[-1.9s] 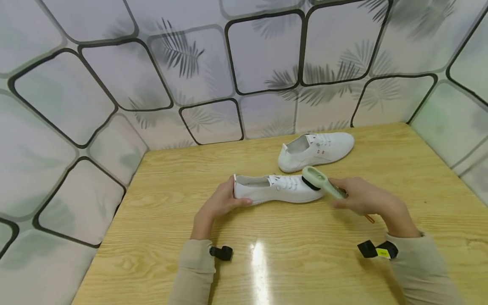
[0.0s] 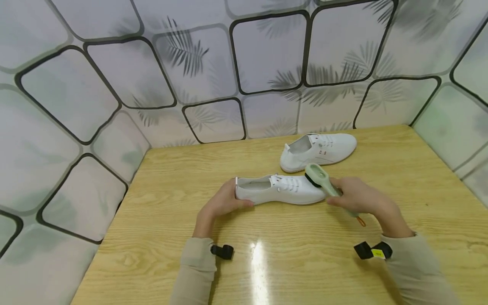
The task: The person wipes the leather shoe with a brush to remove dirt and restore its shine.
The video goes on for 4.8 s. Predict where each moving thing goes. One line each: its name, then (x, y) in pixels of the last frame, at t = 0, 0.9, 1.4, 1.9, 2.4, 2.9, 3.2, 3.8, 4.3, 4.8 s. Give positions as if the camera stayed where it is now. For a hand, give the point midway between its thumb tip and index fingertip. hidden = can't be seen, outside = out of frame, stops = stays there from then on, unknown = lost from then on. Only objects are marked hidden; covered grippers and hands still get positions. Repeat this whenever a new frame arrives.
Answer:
pale green shoe brush: (329, 188) (341, 189) (339, 189) (336, 189) (334, 189) (331, 189) (336, 191) (334, 187) (335, 186) (331, 185)
left hand: (254, 195) (254, 194) (254, 194) (249, 196) (248, 188) (243, 178) (244, 178) (247, 180) stops

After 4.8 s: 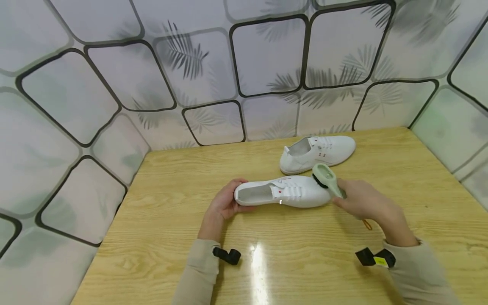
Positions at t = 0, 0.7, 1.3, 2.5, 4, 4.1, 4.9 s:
pale green shoe brush: (330, 186) (324, 184) (326, 179) (319, 187) (309, 188) (311, 188) (305, 187)

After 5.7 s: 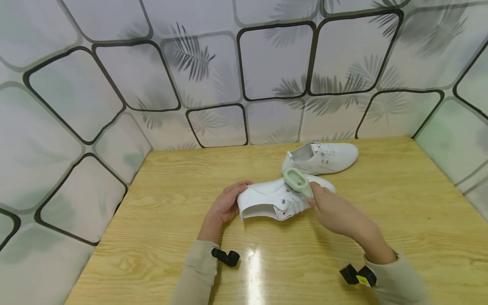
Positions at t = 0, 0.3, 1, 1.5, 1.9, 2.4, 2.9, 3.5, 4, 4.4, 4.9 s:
pale green shoe brush: (306, 188) (311, 187) (298, 195) (302, 194) (295, 196) (295, 196) (295, 195) (285, 192) (278, 196) (275, 195) (266, 197)
right hand: (310, 192) (312, 195) (302, 196) (304, 195) (299, 199) (297, 200) (294, 201) (288, 198) (283, 201) (279, 201) (272, 201)

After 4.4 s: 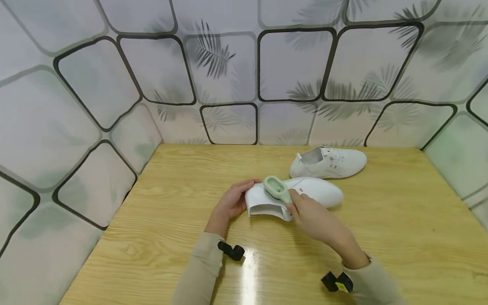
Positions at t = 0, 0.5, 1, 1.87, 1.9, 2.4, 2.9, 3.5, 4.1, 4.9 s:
pale green shoe brush: (284, 195) (276, 196) (266, 201) (269, 203) (270, 203) (281, 200) (289, 193) (297, 191) (317, 191) (338, 196)
right hand: (288, 201) (281, 200) (273, 203) (276, 204) (278, 204) (285, 202) (293, 197) (303, 192) (317, 194) (334, 200)

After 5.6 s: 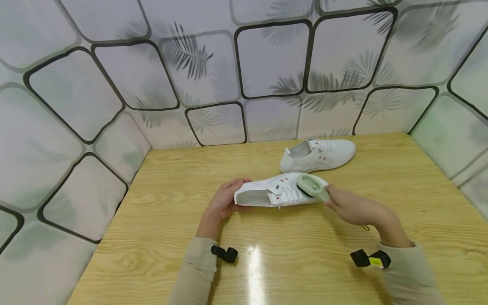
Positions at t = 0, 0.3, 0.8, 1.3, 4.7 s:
pale green shoe brush: (321, 193) (328, 188) (326, 191) (329, 195) (342, 201)
left hand: (247, 180) (248, 181) (247, 182) (247, 183) (248, 197)
right hand: (323, 196) (328, 194) (328, 195) (329, 198) (338, 209)

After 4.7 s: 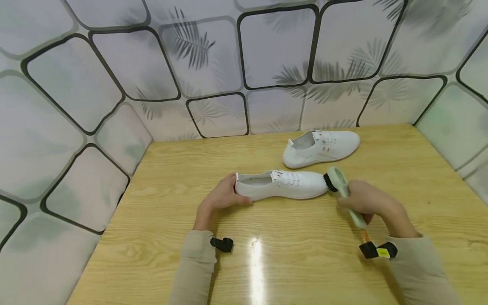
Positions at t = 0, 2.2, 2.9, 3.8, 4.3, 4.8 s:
white leather shoe: (281, 186) (274, 172) (274, 172) (275, 174) (281, 184) (282, 190)
pale green shoe brush: (346, 195) (295, 204) (300, 181) (326, 171) (343, 177) (348, 189)
right hand: (342, 203) (297, 203) (302, 188) (323, 175) (341, 187) (342, 196)

